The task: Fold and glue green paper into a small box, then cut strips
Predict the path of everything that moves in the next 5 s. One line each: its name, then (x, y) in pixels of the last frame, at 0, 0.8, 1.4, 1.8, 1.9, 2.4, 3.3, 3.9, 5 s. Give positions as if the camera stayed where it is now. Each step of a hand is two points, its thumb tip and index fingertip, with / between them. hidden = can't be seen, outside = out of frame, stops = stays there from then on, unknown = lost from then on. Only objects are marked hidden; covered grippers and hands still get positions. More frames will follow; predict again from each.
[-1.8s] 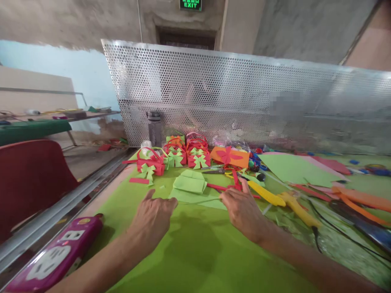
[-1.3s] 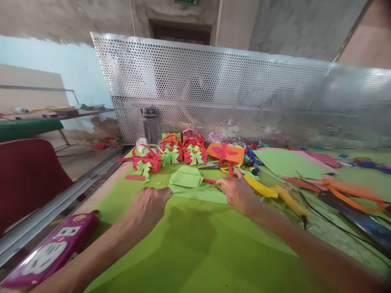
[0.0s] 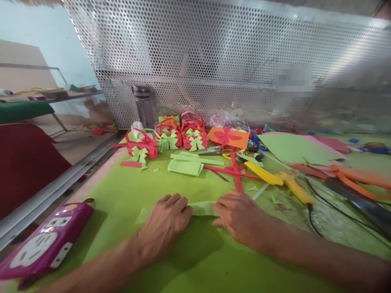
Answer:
light green paper strip: (197, 209) (197, 216) (194, 217) (196, 217) (196, 216) (199, 215) stops
left hand: (185, 212)/(184, 220) (188, 220)/(188, 232) (185, 219)/(180, 233) (187, 219)/(183, 232) (186, 217)/(182, 231) (181, 213)/(182, 230) (186, 210)/(183, 225) (186, 212)/(190, 221) (185, 212)/(189, 220)
right hand: (216, 224)/(220, 221) (209, 220)/(212, 226) (214, 221)/(218, 226) (222, 216)/(226, 226) (223, 215)/(227, 226) (224, 208)/(229, 220) (224, 207)/(231, 221) (232, 211)/(232, 222) (232, 215)/(232, 222)

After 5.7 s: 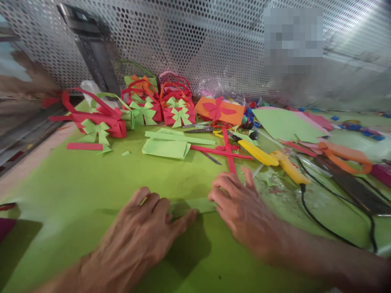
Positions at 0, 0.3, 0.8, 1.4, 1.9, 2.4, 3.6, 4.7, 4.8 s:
light green paper strip: (189, 205) (185, 206) (186, 205) (186, 203) (180, 203) (183, 201) (194, 213) (174, 207) (173, 207)
left hand: (168, 215)/(194, 210) (173, 216)/(189, 213) (166, 217)/(190, 210) (169, 209)/(187, 204) (168, 213)/(177, 215) (167, 215)/(177, 217) (185, 209)/(192, 207) (144, 210)/(143, 221) (143, 208)/(141, 220)
right hand: (228, 205)/(214, 206) (219, 220)/(197, 210) (232, 222)/(215, 213) (207, 202)/(207, 209) (191, 207)/(206, 205) (205, 204)/(219, 202) (205, 215)/(203, 210) (203, 203)/(208, 214) (204, 202)/(209, 213)

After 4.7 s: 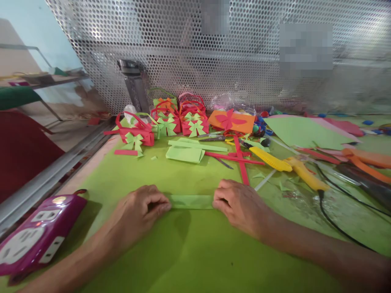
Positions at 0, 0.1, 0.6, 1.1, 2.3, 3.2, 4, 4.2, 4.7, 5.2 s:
left hand: (168, 202)/(167, 212) (168, 200)/(166, 211) (165, 199)/(161, 211) (163, 200)/(158, 211) (160, 202)/(156, 213) (160, 201)/(155, 212) (154, 200)/(159, 205) (152, 209)/(169, 210) (165, 192)/(164, 201) (165, 207)/(158, 216)
right hand: (216, 201)/(221, 211) (218, 200)/(222, 211) (218, 200)/(222, 210) (218, 202)/(221, 210) (220, 201)/(222, 212) (218, 201)/(221, 211) (217, 202)/(218, 203) (216, 203)/(217, 203) (215, 202)/(217, 204) (214, 202)/(216, 208)

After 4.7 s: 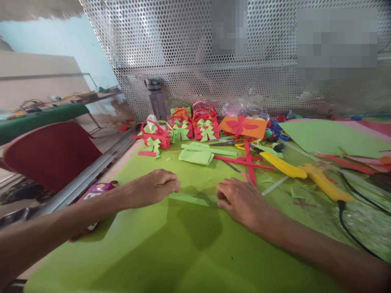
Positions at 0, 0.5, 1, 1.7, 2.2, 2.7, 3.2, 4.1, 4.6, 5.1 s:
left hand: (177, 187)/(175, 195) (177, 201)/(170, 207) (171, 197)/(200, 191) (174, 202)/(204, 207) (158, 206)/(182, 206) (179, 196)/(173, 205) (198, 210)/(182, 216) (158, 207)/(140, 225) (196, 273)/(199, 210) (196, 292)/(197, 214)
right hand: (222, 203)/(224, 204) (221, 202)/(222, 207) (223, 203)/(221, 203) (221, 201)/(216, 207) (224, 206)/(205, 209) (218, 205)/(202, 208) (222, 208)/(204, 210) (221, 205)/(202, 206) (220, 187)/(215, 185) (213, 197)/(219, 204)

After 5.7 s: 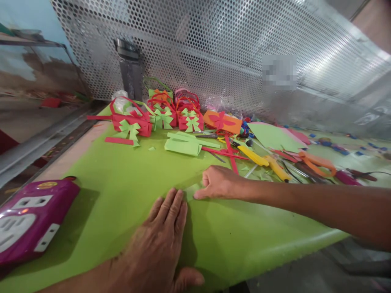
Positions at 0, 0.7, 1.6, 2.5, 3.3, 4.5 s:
light green paper strip: (189, 194) (193, 191) (206, 193) (208, 191) (206, 190) (206, 192)
left hand: (199, 276)/(190, 206) (195, 278)/(191, 206) (195, 202)/(195, 200) (197, 193)/(195, 201) (188, 185)/(184, 197) (190, 190)/(188, 204)
right hand: (197, 198)/(210, 192) (219, 178)/(220, 175) (221, 191)/(218, 194) (228, 187)/(229, 197) (227, 183)/(230, 193) (227, 189)/(230, 193)

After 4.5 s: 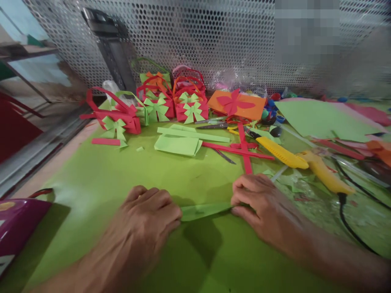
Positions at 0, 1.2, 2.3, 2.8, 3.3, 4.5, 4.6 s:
light green paper strip: (200, 211) (202, 208) (212, 205) (214, 203) (214, 204) (200, 203) (199, 204)
left hand: (175, 211)/(174, 227) (174, 202)/(171, 218) (170, 210)/(200, 203) (175, 205)/(207, 203) (171, 209)/(207, 203) (170, 212)/(178, 215) (170, 213)/(178, 216)
right hand: (234, 205)/(237, 213) (235, 195)/(243, 208) (241, 194)/(245, 207) (247, 195)/(242, 201) (231, 205)/(238, 209) (242, 202)/(248, 201) (242, 201)/(250, 202)

